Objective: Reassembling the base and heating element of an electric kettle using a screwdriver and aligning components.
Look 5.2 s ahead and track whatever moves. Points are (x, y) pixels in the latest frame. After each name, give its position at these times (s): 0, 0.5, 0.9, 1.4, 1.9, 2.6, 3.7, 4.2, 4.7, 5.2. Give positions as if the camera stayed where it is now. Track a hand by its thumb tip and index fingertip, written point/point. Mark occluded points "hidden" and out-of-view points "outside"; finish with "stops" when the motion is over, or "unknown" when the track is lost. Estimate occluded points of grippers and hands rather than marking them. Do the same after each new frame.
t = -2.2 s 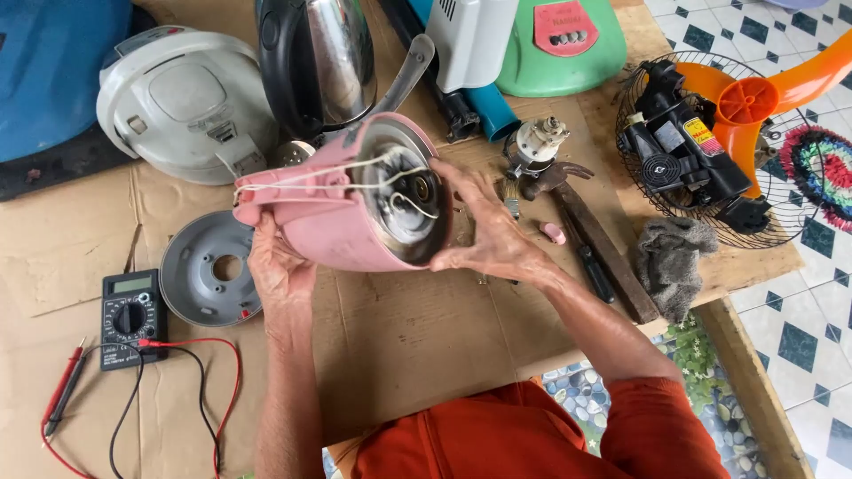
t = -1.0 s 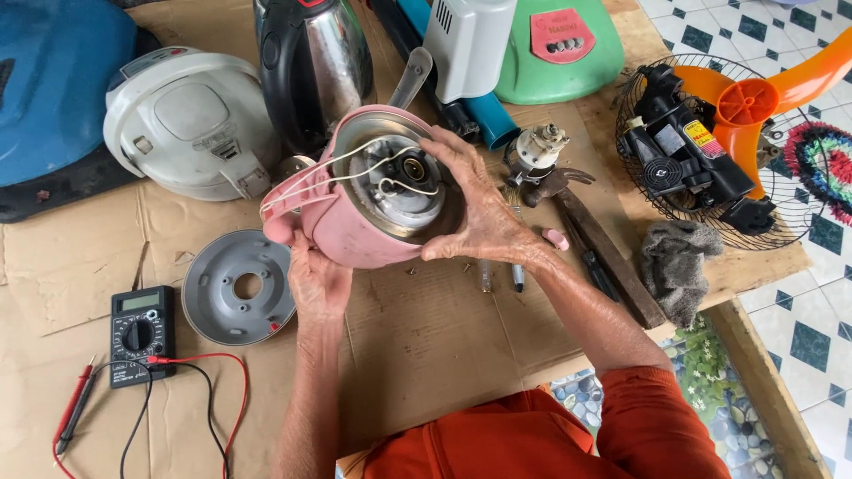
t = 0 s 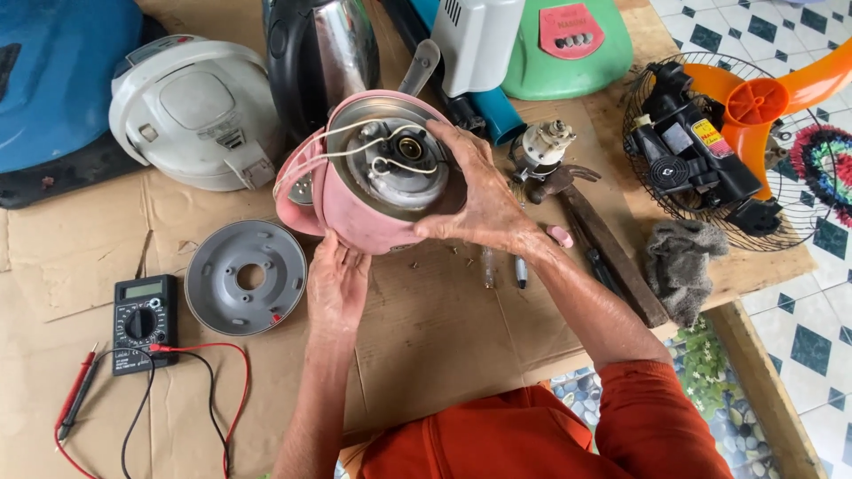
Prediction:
pink electric kettle: (377, 173) (375, 184) (370, 184) (381, 188) (383, 177) (399, 185) (400, 185) (409, 220) (381, 170) (374, 168)
round grey kettle base cover: (245, 278) (245, 278) (245, 278) (245, 278) (245, 278) (245, 278) (245, 278) (245, 278) (245, 278) (217, 272)
left hand: (326, 232)/(335, 231) (308, 211)/(253, 160) (322, 198)/(312, 146) (338, 201)/(333, 152) (399, 222)/(343, 127) (427, 266)/(377, 153) (431, 266)/(377, 157) (461, 285)/(406, 196) (415, 230)/(351, 130) (388, 219)/(333, 120)
right hand: (411, 242)/(430, 125) (396, 261)/(405, 141) (390, 265)/(397, 142) (400, 183)/(385, 143) (406, 162)/(397, 138) (423, 240)/(412, 159) (429, 214)/(412, 158) (418, 153)/(404, 126) (403, 146)/(398, 117) (287, 301)/(281, 302)

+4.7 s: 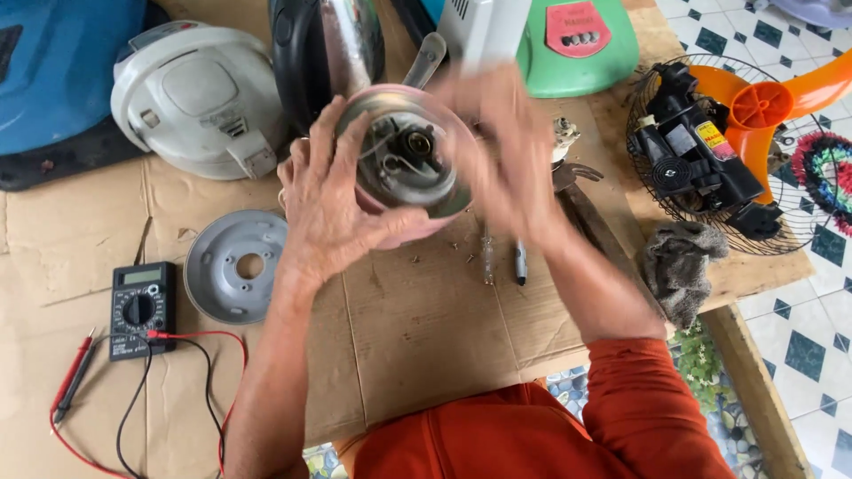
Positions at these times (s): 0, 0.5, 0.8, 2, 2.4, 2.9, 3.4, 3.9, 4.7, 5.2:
pink electric kettle: (402, 162) (394, 158) (382, 167) (362, 167) stops
round grey kettle base cover: (237, 266) (225, 257) (228, 297) (543, 211) (520, 186) (490, 194) (508, 159) (489, 169) (480, 169) (493, 165)
clear-handled screwdriver: (487, 254) (487, 254) (487, 254) (487, 254) (487, 254) (487, 254) (509, 262) (521, 266) (516, 149) (549, 240)
left hand: (432, 226)/(372, 119) (404, 212)/(354, 108) (393, 216)/(344, 112) (504, 290)/(482, 241) (504, 185)/(497, 174) (473, 191)/(466, 186) (511, 171)/(489, 140) (489, 191)/(472, 165) (481, 199)/(451, 164) (515, 206)/(472, 160)
right hand: (435, 139)/(428, 108) (293, 290)/(288, 291) (299, 327)/(301, 333) (545, 270)/(544, 268) (539, 247)/(554, 223) (609, 250)/(618, 239) (478, 271)/(495, 261) (519, 276)/(515, 247) (515, 159)/(508, 154) (550, 256)/(560, 246)

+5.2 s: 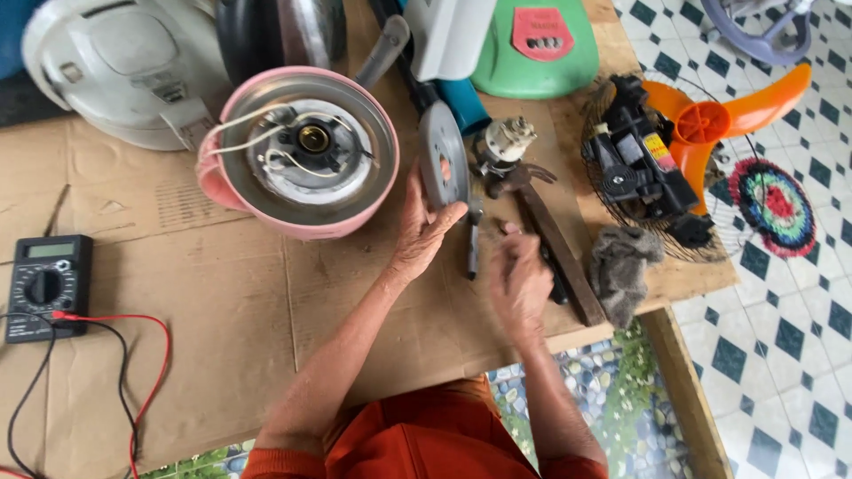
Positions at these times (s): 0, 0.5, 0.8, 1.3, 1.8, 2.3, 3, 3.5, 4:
round grey kettle base cover: (445, 161) (443, 163) (436, 166) (434, 167) (435, 167) (433, 165) stops
small grey-handled paintbrush: (474, 239) (474, 239) (472, 226) (486, 218) (529, 188) (466, 152) (463, 154) (466, 159) (441, 186)
clear-handled screwdriver: (495, 239) (448, 260) stops
left hand: (465, 204)/(424, 154) (460, 204)/(421, 155) (447, 198)/(406, 156) (445, 205)/(404, 158) (435, 198)/(399, 162) (435, 202)/(395, 161) (438, 206)/(403, 162) (436, 204)/(404, 159) (428, 214)/(410, 172)
right hand: (497, 256)/(508, 246) (465, 250)/(470, 240) (460, 250)/(489, 247) (495, 251)/(509, 247) (542, 204)/(550, 196) (487, 160)/(485, 152) (499, 159)/(491, 153) (489, 167)/(486, 161) (492, 180)/(488, 170)

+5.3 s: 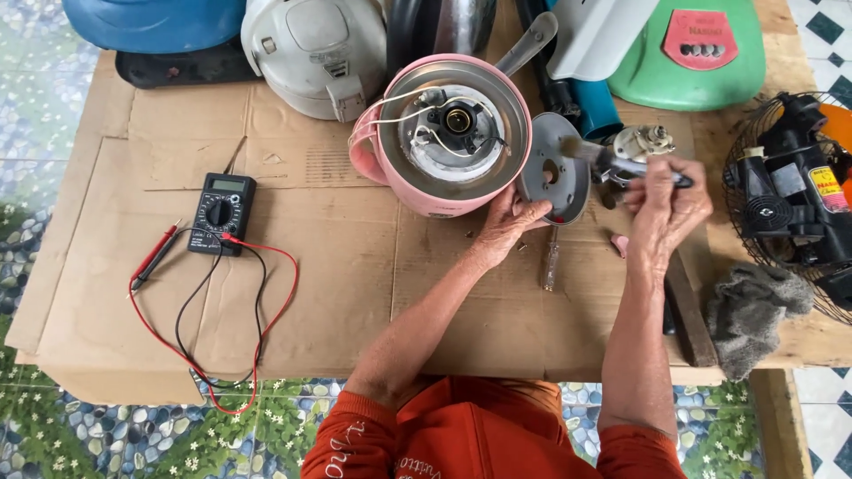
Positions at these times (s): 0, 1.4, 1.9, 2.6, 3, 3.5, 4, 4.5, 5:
small grey-handled paintbrush: (619, 164) (618, 193) (595, 162) (622, 162) (604, 181) (600, 147) (613, 149) (626, 168) (617, 187)
right hand: (659, 159)/(655, 159) (665, 171)/(655, 170) (640, 145)/(625, 152) (670, 133)/(657, 149) (648, 147)/(630, 163) (644, 137)/(624, 141) (655, 127)/(634, 139) (669, 141)/(657, 151) (673, 142)/(647, 169)

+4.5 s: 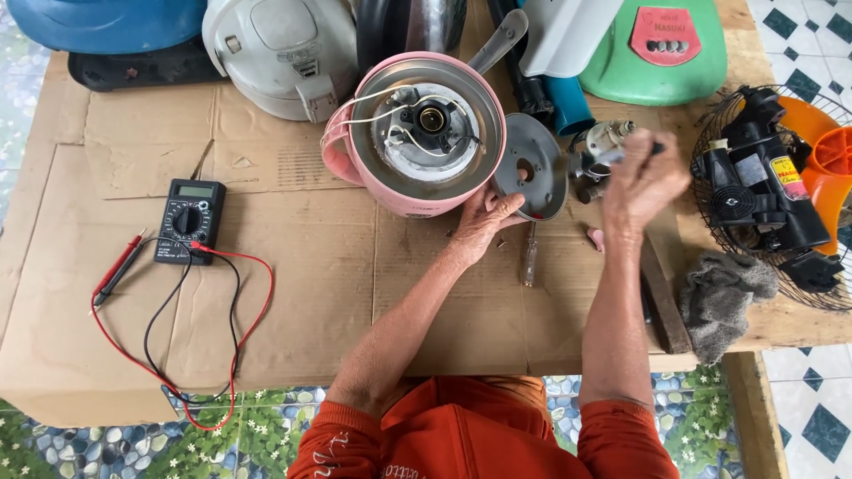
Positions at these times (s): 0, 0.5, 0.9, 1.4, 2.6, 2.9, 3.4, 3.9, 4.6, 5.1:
small grey-handled paintbrush: (602, 158) (594, 178) (567, 134) (588, 150) (575, 132) (584, 131) (587, 126) (599, 159) (600, 138) (603, 142)
right hand: (642, 131)/(631, 140) (646, 131)/(622, 158) (611, 118)/(597, 124) (628, 122)/(615, 134) (615, 125)/(603, 129) (622, 116)/(609, 125) (619, 110)/(608, 116) (628, 121)/(616, 139) (644, 102)/(627, 112) (638, 109)/(622, 118)

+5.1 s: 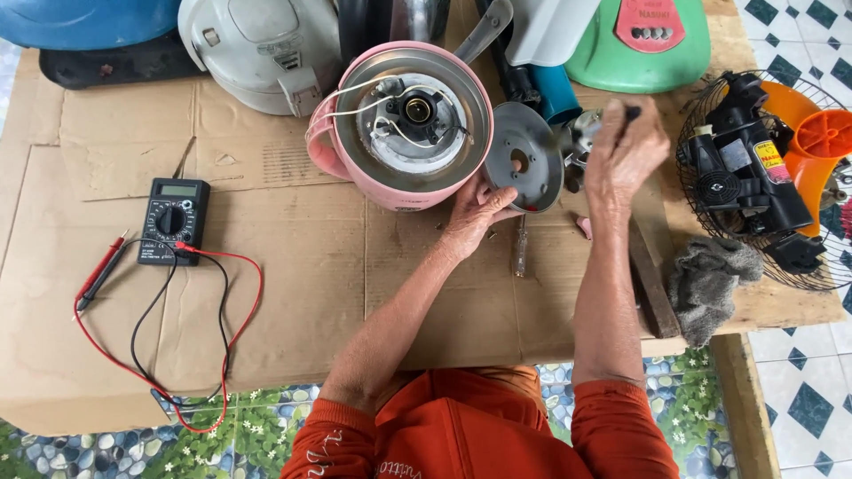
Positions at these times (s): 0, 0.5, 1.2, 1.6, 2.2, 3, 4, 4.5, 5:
small grey-handled paintbrush: (590, 133) (567, 122) (571, 142) (585, 132) (585, 145) (569, 119) (572, 169) (595, 133) (601, 126)
right hand: (624, 98)/(609, 109) (606, 91)/(588, 106) (617, 105)/(598, 123) (629, 104)/(612, 115) (608, 109)/(596, 124) (596, 102)/(587, 105) (596, 114)/(583, 131) (628, 90)/(623, 105) (604, 97)/(602, 107)

